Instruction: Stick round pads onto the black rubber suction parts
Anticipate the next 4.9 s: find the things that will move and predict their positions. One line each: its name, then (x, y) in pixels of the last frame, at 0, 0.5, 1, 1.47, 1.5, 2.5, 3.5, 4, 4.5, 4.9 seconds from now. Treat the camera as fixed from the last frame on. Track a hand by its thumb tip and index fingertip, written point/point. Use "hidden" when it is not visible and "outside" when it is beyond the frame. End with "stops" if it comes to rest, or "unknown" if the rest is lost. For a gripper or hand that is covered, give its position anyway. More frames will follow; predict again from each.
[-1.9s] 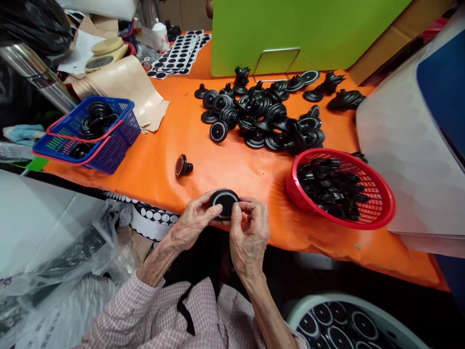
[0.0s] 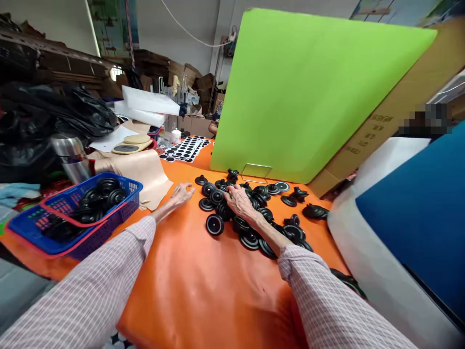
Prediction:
black rubber suction part: hidden hidden hidden hidden hidden (226, 310) (190, 302) (213, 340) outside outside
left hand: (195, 189)/(193, 187) (216, 190)/(218, 196) (234, 225)/(230, 219) (246, 303)/(235, 259) (247, 298)/(236, 257) (217, 282)/(224, 282) (199, 309)/(186, 286) outside/(204, 308) outside/(227, 330) outside/(236, 340)
right hand: (223, 193)/(223, 190) (225, 203)/(223, 207) (265, 241)/(256, 232) outside outside (209, 321)/(225, 277) (338, 345)/(331, 342) outside/(261, 343) outside outside

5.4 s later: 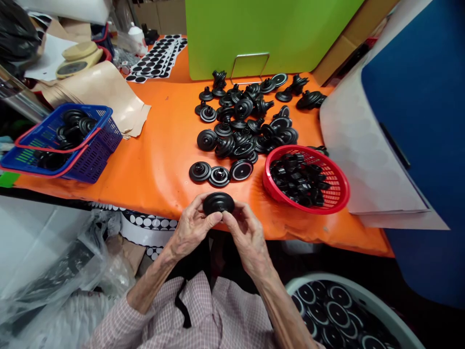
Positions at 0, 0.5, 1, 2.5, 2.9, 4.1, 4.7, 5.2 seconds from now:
black rubber suction part: (218, 204) (164, 169) (142, 161) stops
black rubber suction part: (200, 172) (200, 172) (199, 172) (214, 200) (185, 170) (165, 163) stops
black rubber suction part: (219, 176) (219, 176) (219, 176) (219, 176) (219, 176) (209, 193) (221, 198) (220, 199)
left hand: (223, 214)/(218, 198) (164, 161)/(153, 154) (207, 178)/(199, 167) (222, 207)/(217, 189) (189, 171)/(182, 161) (214, 196)/(206, 182) (227, 202)/(222, 186) (226, 205)/(224, 194)
right hand: (221, 213)/(222, 207) (282, 181)/(277, 182) (263, 187)/(263, 201) (221, 207)/(221, 200) (259, 188)/(255, 180) unknown

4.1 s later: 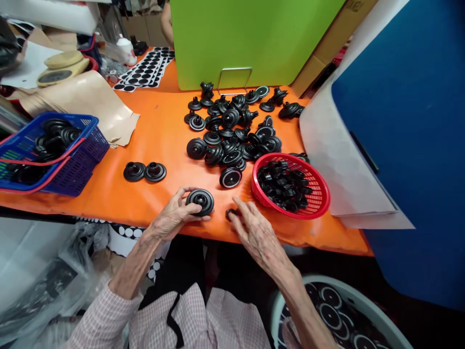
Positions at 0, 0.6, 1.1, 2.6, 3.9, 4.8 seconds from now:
black rubber suction part: (200, 203) (211, 207) (211, 208) (161, 158) stops
black rubber suction part: (231, 177) (231, 177) (231, 177) (190, 177) (167, 171) (167, 173)
black rubber suction part: hidden hidden hidden hidden (213, 152) (212, 193)
small black plastic cap: hidden hidden hidden (247, 205) (219, 201) hidden
left hand: (205, 205)/(197, 190) (217, 211)/(212, 194) (216, 215)/(215, 202) (194, 186)/(191, 177) (166, 175)/(158, 161) (211, 189)/(212, 180)

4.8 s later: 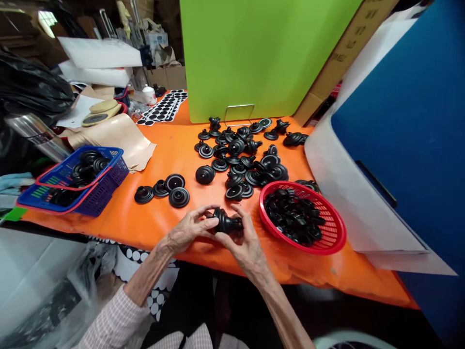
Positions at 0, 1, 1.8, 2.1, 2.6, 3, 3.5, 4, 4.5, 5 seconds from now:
black rubber suction part: (220, 220) (177, 230) (204, 234) (208, 240) (214, 242) (216, 242) (179, 199) (178, 206) (165, 200) (165, 200)
black rubber suction part: (235, 225) (220, 205) (220, 205) (220, 205) (220, 205) (220, 205) (220, 205) (220, 205) (220, 205) (221, 217)
small black plastic cap: hidden (238, 223) (231, 234) (233, 242) (230, 249) hidden hidden hidden hidden hidden
small black plastic cap: hidden hidden hidden hidden hidden hidden hidden (297, 193) (245, 231) (241, 233)
left hand: (219, 217)/(220, 207) (176, 210)/(185, 223) (198, 223)/(201, 230) (210, 229)/(216, 232) (223, 242)/(225, 237) (225, 252)/(224, 238) (182, 203)/(173, 192) (171, 206)/(173, 201) (194, 198)/(194, 195) (231, 220)/(221, 209)
right hand: (216, 231)/(226, 208) (230, 220)/(230, 217) (228, 241)/(229, 231) (228, 249)/(231, 234) (225, 255)/(221, 239) (224, 248)/(224, 239) (275, 216)/(267, 209) (298, 197)/(293, 190) (249, 234)/(244, 235) (243, 250)/(234, 239)

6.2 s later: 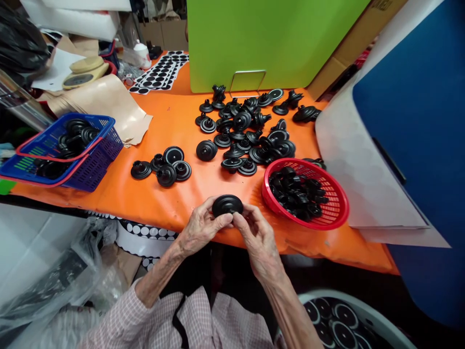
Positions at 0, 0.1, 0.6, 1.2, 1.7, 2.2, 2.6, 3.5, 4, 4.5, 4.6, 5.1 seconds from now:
black rubber suction part: (227, 206) (226, 205) (187, 163) (186, 155) stops
black rubber suction part: hidden hidden hidden (224, 180) (209, 185) (189, 187) (202, 203) (209, 202) (216, 207) (222, 209) (224, 211) (227, 210)
black rubber suction part: (231, 164) (231, 164) (231, 162) (240, 186) (231, 190) (230, 170) stops
left hand: (235, 216)/(233, 201) (234, 216)/(232, 202) (192, 172)/(184, 161) (220, 171)/(217, 173) (211, 176)/(205, 182) (189, 182)/(193, 184) (206, 195)/(200, 194) (213, 203)/(210, 188) (227, 214)/(214, 197) (230, 222)/(223, 197) (232, 222)/(225, 198) (231, 220)/(227, 199)
right hand: (233, 212)/(232, 206) (231, 213)/(230, 208) (232, 167)/(227, 161) (245, 187)/(238, 187) (241, 189)/(234, 197) (268, 187)/(259, 183) (295, 169)/(293, 167) (240, 219)/(238, 211) (231, 220)/(230, 211) (234, 222)/(232, 208) (234, 222)/(230, 208) (231, 218)/(231, 209)

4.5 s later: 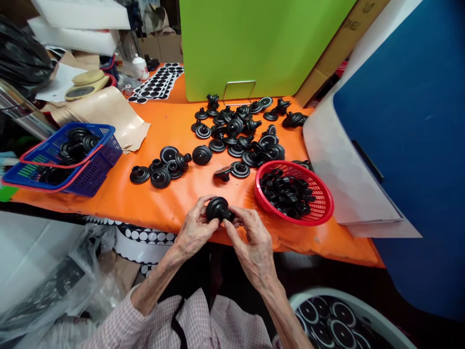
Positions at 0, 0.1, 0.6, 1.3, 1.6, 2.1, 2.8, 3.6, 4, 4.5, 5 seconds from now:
black rubber suction part: (217, 209) (219, 211) (221, 211) (182, 173) stops
black rubber suction part: (222, 174) (222, 174) (222, 174) (220, 181) (206, 202) (207, 201) (206, 204) (215, 207) (210, 192) (214, 183) (214, 183)
black rubber suction part: (202, 155) (202, 155) (202, 155) (202, 155) (202, 155) (202, 155) (202, 155) (202, 155) (202, 155) (208, 155) (204, 187)
small black plastic cap: hidden hidden hidden hidden hidden (261, 188) (226, 208) hidden hidden hidden hidden
left hand: (225, 222)/(218, 199) (226, 221)/(220, 200) (225, 219)/(222, 200) (195, 183)/(191, 176) (204, 195)/(207, 195) (203, 196)/(204, 197) (209, 202)/(208, 199) (220, 214)/(220, 200) (208, 179)/(206, 172) (209, 161)/(208, 145) (211, 185)/(202, 179)
right hand: (228, 221)/(226, 208) (228, 222)/(224, 209) (225, 218)/(225, 210) (221, 182)/(217, 184) (265, 190)/(259, 186) (257, 195)/(254, 185) (225, 214)/(225, 204) (221, 212)/(220, 204) (215, 189)/(211, 191) (292, 178)/(283, 175) (287, 179)/(284, 178)

